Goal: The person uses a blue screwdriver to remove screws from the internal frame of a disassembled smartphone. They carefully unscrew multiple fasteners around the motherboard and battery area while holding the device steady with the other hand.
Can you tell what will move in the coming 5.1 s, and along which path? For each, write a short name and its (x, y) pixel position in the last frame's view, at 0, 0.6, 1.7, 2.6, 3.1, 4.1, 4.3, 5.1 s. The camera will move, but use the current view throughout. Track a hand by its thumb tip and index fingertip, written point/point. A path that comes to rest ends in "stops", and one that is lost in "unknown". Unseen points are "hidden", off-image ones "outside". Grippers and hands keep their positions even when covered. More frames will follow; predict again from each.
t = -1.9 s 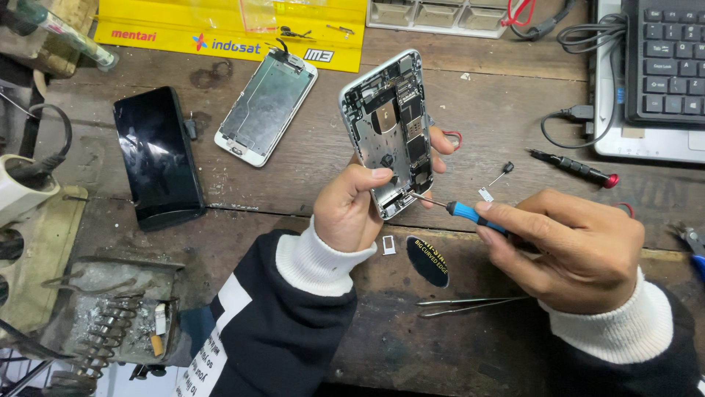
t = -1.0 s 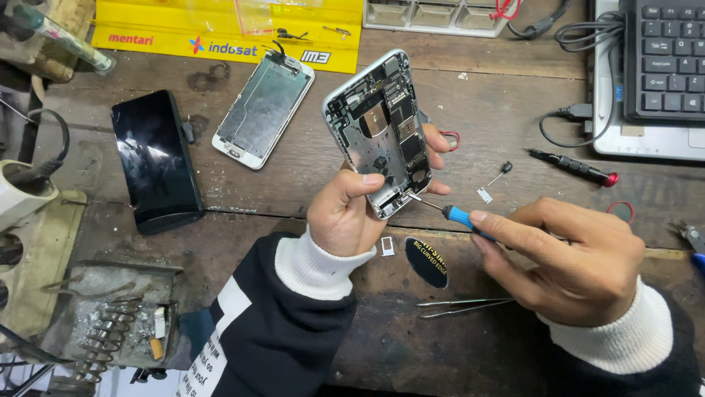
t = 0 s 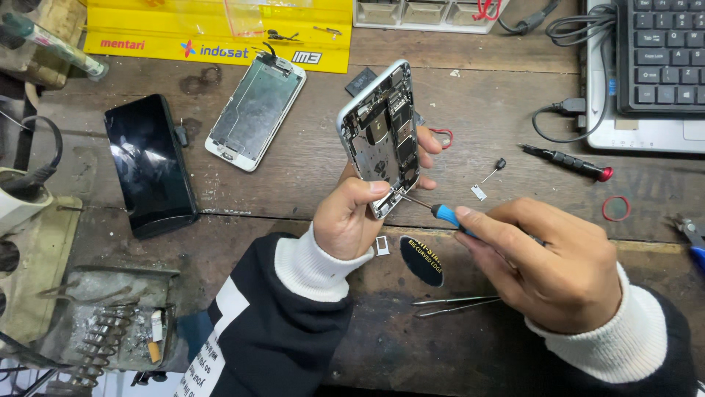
opened smartphone chassis: (380, 136) (371, 130) (390, 183) (392, 184) (384, 177) (389, 164) (394, 166) (380, 156)
blue screwdriver: (462, 222) (465, 215) (477, 224) (478, 224) (485, 223) (515, 196) (516, 193) (512, 198)
left hand: (384, 186)/(422, 148) (389, 209)/(425, 142) (392, 221)/(425, 126) (393, 223)/(426, 127) (393, 216)/(421, 123) (415, 225)/(454, 141) (409, 234)/(458, 144) (400, 226)/(451, 132)
right hand: (469, 236)/(460, 213) (469, 225)/(467, 204) (468, 223)/(466, 211) (462, 224)/(468, 206) (466, 222)/(476, 214) (524, 180)/(495, 201) (522, 179)/(496, 200) (523, 186)/(503, 207)

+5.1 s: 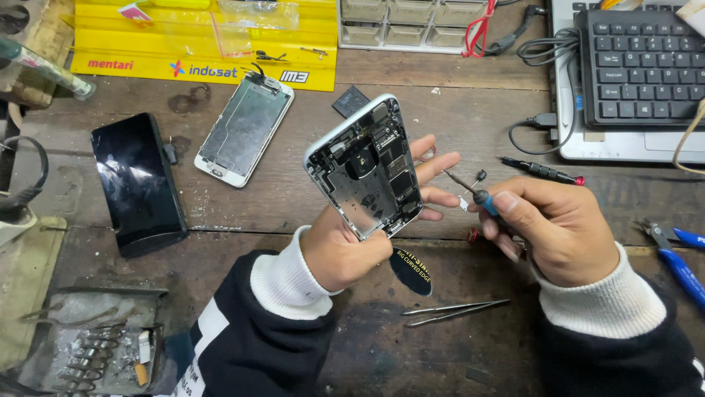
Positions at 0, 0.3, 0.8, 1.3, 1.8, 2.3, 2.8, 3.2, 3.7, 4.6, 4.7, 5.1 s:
opened smartphone chassis: (366, 169) (365, 168) (365, 172) (378, 173) (376, 173) (375, 174) (380, 175) (381, 176) (391, 179) (329, 142) (357, 157) (376, 164)
blue screwdriver: (491, 206) (494, 202) (494, 193) (490, 191) (491, 190) (493, 189) (492, 187) (493, 187) (511, 174) (499, 183) (493, 193) (489, 195)
left hand: (387, 235)/(431, 145) (384, 236)/(429, 145) (384, 240)/(433, 152) (388, 243)/(434, 152) (387, 242)/(434, 152) (384, 241)/(437, 152) (387, 243)/(434, 153) (388, 238)/(435, 157) (398, 235)/(422, 183) (361, 203)/(383, 139) (385, 222)/(406, 147) (407, 227)/(426, 151)
right hand: (501, 195)/(483, 215) (490, 208)/(490, 199) (492, 197)/(488, 189) (486, 196)/(485, 187) (486, 194)/(486, 185) (484, 194)/(487, 183) (482, 194)/(487, 181) (481, 195)/(488, 180) (501, 176)/(508, 166) (507, 174)/(490, 187) (503, 182)/(484, 192) (498, 184)/(481, 195)

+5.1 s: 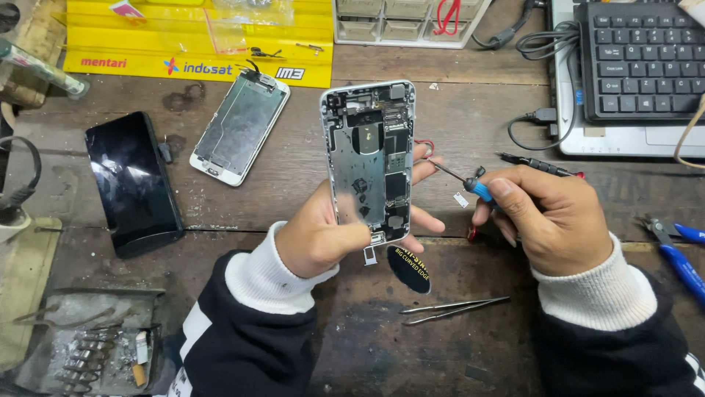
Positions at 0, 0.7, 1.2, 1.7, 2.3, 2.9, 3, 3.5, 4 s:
opened smartphone chassis: (370, 162) (366, 161) (366, 163) (344, 142) (342, 148) (348, 152) (349, 151) (352, 155) (351, 172)
blue screwdriver: (486, 193) (489, 189) (491, 192) (494, 193) (463, 233) stops
left hand: (401, 227)/(421, 148) (401, 229)/(419, 148) (402, 227)/(423, 154) (387, 202)/(404, 143) (382, 206)/(392, 116) (380, 214)/(405, 126) (382, 215)/(412, 132) (377, 216)/(418, 139) (368, 219)/(414, 137)
right hand: (495, 181)/(478, 192) (481, 192)/(480, 180) (473, 194)/(480, 182) (483, 194)/(486, 180) (458, 234)/(451, 222) stops

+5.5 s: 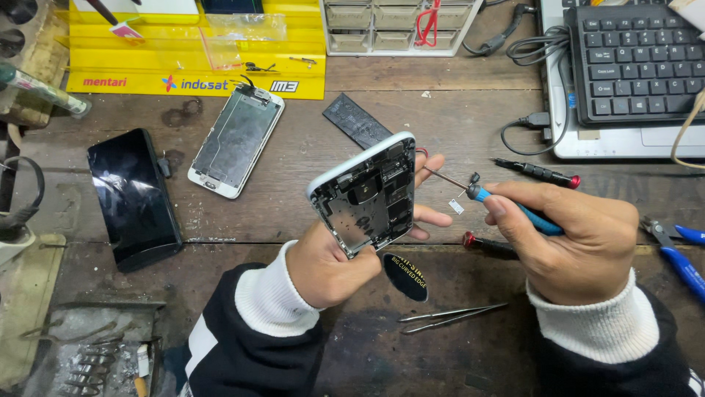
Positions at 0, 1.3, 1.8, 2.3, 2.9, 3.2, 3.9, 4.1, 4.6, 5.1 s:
opened smartphone chassis: (367, 194) (317, 161) (326, 159) (327, 159) (342, 180) (344, 179) (352, 182) (354, 182) (328, 164) (329, 165)
blue screwdriver: (498, 204) (465, 232) (462, 235) (458, 238) (523, 194) (514, 197) (515, 199) (517, 197) (470, 246) (463, 246)
left hand: (388, 244)/(434, 190) (365, 213)/(367, 129) (361, 225)/(377, 126) (369, 218)/(376, 128) (387, 241)/(404, 145) (385, 248)/(410, 146) (393, 244)/(414, 155) (381, 237)/(396, 142) (375, 222)/(368, 120) (376, 223)/(384, 133)
right hand: (489, 193)/(490, 187) (485, 242)/(481, 219) (480, 245)/(481, 223) (477, 249)/(478, 224) (548, 194)/(549, 179) (539, 199)/(539, 184) (539, 202)/(542, 185) (541, 199)/(541, 185) (488, 255)/(490, 232) (481, 256)/(483, 233)

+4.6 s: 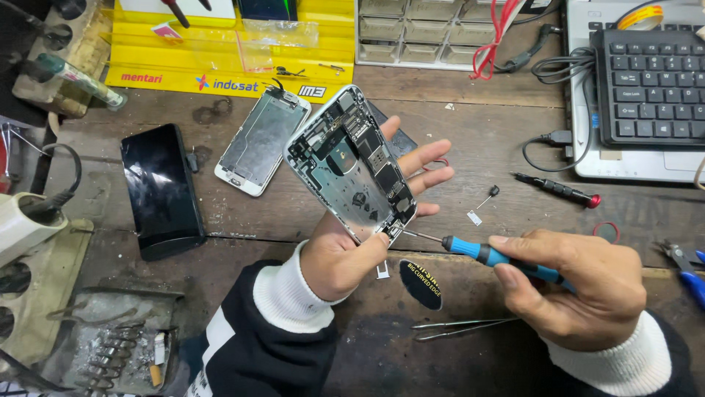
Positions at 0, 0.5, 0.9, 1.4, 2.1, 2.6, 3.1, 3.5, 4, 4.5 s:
opened smartphone chassis: (351, 164) (353, 165) (359, 169) (364, 224) (361, 220) (368, 246) (380, 273) (379, 273) (372, 265) (377, 259)
blue screwdriver: (484, 254) (476, 253) (471, 252) (471, 238) (470, 248) (475, 243) stops
left hand: (393, 223)/(393, 125) (394, 225)/(408, 138) (386, 221)/(412, 143) (372, 243)/(407, 176) (375, 252)/(403, 174) (372, 244)/(402, 186) (380, 260)/(415, 198) (382, 258)/(416, 199) (372, 249)/(410, 195) (379, 252)/(416, 196)
right hand: (501, 264)/(504, 242) (493, 264)/(497, 242) (486, 262)/(486, 240) (502, 256)/(495, 226) (489, 268)/(498, 235) (485, 261)/(494, 231) (491, 255)/(494, 234) (495, 252)/(490, 234) (486, 261)/(497, 226) (485, 260)/(489, 235)

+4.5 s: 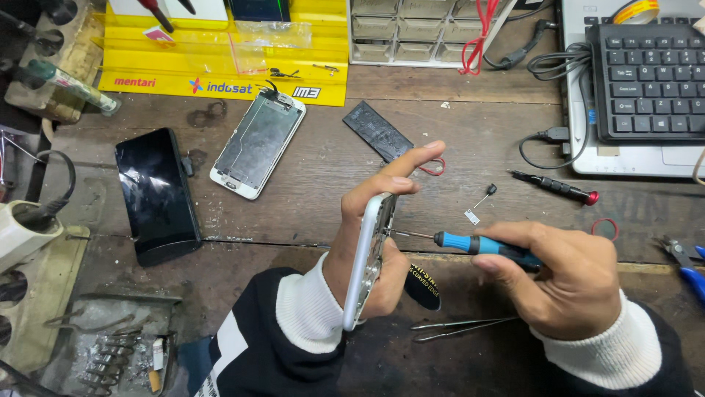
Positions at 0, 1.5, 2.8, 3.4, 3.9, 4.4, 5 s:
opened smartphone chassis: (370, 259) (335, 197) (344, 208) (341, 214) stops
blue screwdriver: (475, 244) (464, 282) (456, 282) (457, 273) stops
left hand: (373, 252)/(407, 195) (375, 233)/(383, 159) (386, 239)/(378, 175) (388, 242)/(375, 174) (387, 248)/(373, 177) stops
right hand: (481, 257)/(485, 232) (467, 295)/(470, 266) (476, 299)/(462, 273) (476, 286)/(464, 265) (476, 290)/(470, 259) (468, 299)/(469, 261) (473, 287)/(469, 264)

